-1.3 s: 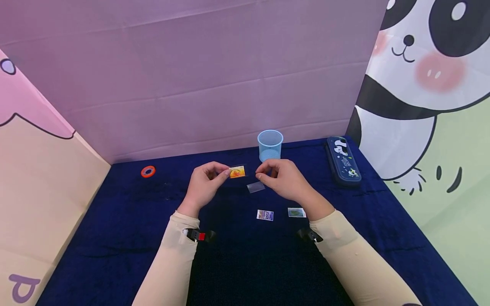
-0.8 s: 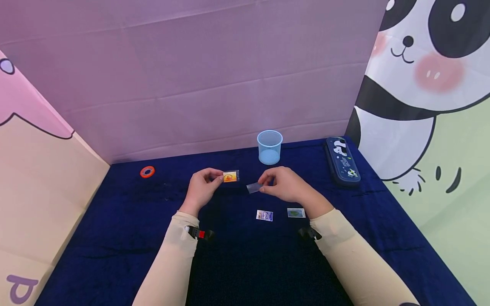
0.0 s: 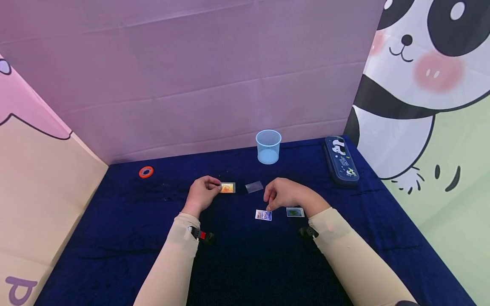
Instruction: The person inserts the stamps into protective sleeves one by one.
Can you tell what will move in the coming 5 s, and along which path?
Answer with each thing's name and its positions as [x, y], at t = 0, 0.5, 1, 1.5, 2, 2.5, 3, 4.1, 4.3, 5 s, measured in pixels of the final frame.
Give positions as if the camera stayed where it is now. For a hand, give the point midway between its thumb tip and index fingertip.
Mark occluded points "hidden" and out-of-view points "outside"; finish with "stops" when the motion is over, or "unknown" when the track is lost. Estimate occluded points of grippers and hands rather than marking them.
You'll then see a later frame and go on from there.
purple and blue stamp: [263, 215] [263, 215] [263, 214] [265, 212] [266, 210] [268, 196] [276, 177] [280, 165] [280, 164] [271, 164]
clear plastic sleeve: [254, 186] [254, 186] [254, 186] [254, 186] [254, 186] [254, 186] [254, 186] [251, 185] [249, 181] [238, 168]
left hand: [231, 185] [230, 186] [232, 186] [233, 185] [233, 185] [238, 184] [251, 184] [257, 183] [253, 179] [243, 167]
right hand: [275, 204] [275, 207] [275, 207] [276, 208] [278, 207] [279, 192] [286, 173] [293, 162] [293, 161] [282, 160]

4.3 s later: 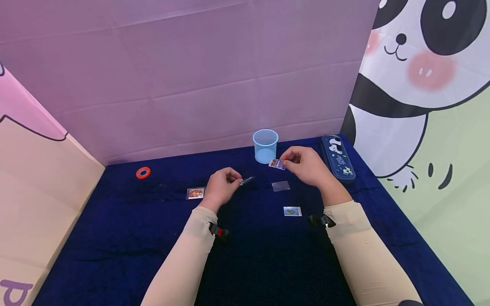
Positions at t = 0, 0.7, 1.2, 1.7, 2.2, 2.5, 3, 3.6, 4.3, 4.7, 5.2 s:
purple and blue stamp: [277, 164] [269, 164] [263, 162] [261, 161] [257, 163] [257, 164] [255, 167] [254, 170] [251, 171] stops
clear plastic sleeve: [247, 181] [236, 168] [238, 167] [237, 167] [238, 168] stops
left hand: [251, 179] [240, 167] [241, 167] [241, 169] [241, 171] [242, 172] [242, 172] [245, 173] [244, 168] stops
right hand: [290, 161] [280, 160] [276, 157] [274, 156] [271, 159] [270, 159] [268, 162] [266, 165] stops

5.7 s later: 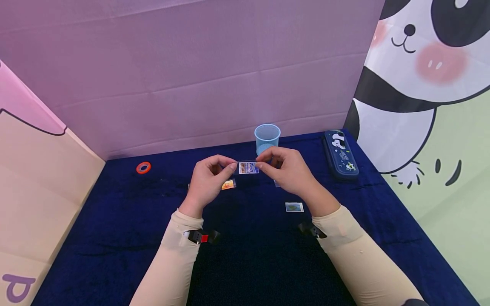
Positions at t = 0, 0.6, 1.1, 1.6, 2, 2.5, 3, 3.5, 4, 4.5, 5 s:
right hand: [266, 162] [268, 163] [266, 163] [266, 165] [266, 165] [266, 166] [266, 165] [266, 165] [267, 169] [266, 165] [277, 163]

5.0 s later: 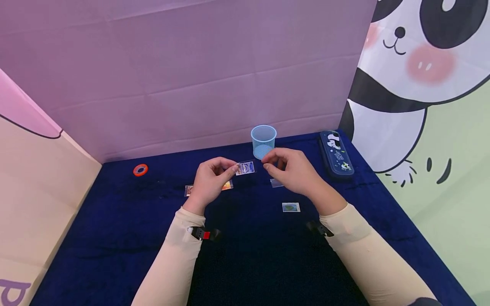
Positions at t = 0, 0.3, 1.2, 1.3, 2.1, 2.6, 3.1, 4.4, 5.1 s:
purple and blue stamp: [244, 168] [248, 167] [251, 178] [250, 178] [251, 182] [251, 182] [251, 184] hidden hidden
green stamp: [291, 207] [291, 207] [291, 207] [291, 207] [291, 206] [291, 207] [291, 207] [307, 179] [320, 165]
clear plastic sleeve: [244, 168] [248, 167] [251, 178] [250, 178] [251, 182] [251, 182] [251, 184] hidden hidden
left hand: [247, 166] [250, 166] [255, 175] [254, 176] [254, 179] [254, 180] [253, 180] [267, 179] [279, 181]
right hand: [272, 164] [285, 175] [296, 194] [295, 197] [299, 204] [300, 205] [301, 205] [317, 179] [330, 163]

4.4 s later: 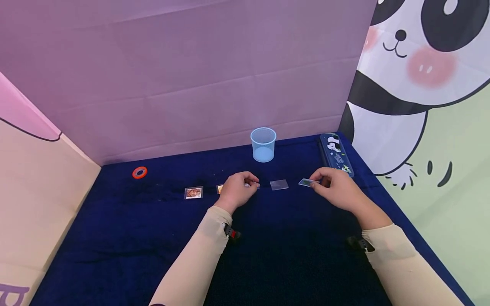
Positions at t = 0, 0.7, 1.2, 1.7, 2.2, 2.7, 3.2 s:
green stamp: [308, 183] [321, 168] [322, 168] [321, 170] [319, 171] [316, 172] [294, 161]
clear plastic sleeve: [279, 184] [279, 184] [279, 184] [280, 184] [281, 183] [268, 177] [247, 168]
left hand: [267, 182] [279, 183] [283, 181] [284, 182] [284, 185] [272, 176] [252, 167]
right hand: [317, 182] [330, 166] [333, 167] [330, 169] [330, 169] [326, 168] [306, 158]

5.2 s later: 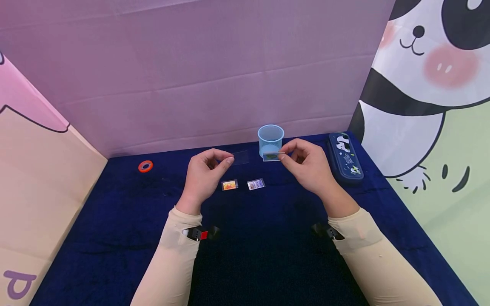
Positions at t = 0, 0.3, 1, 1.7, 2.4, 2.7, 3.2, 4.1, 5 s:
green stamp: [273, 156] [271, 157] [266, 159] [264, 160] [259, 161] [259, 162] [258, 163] stops
right hand: [288, 154] [287, 155] [282, 157] [280, 158] [276, 161] stops

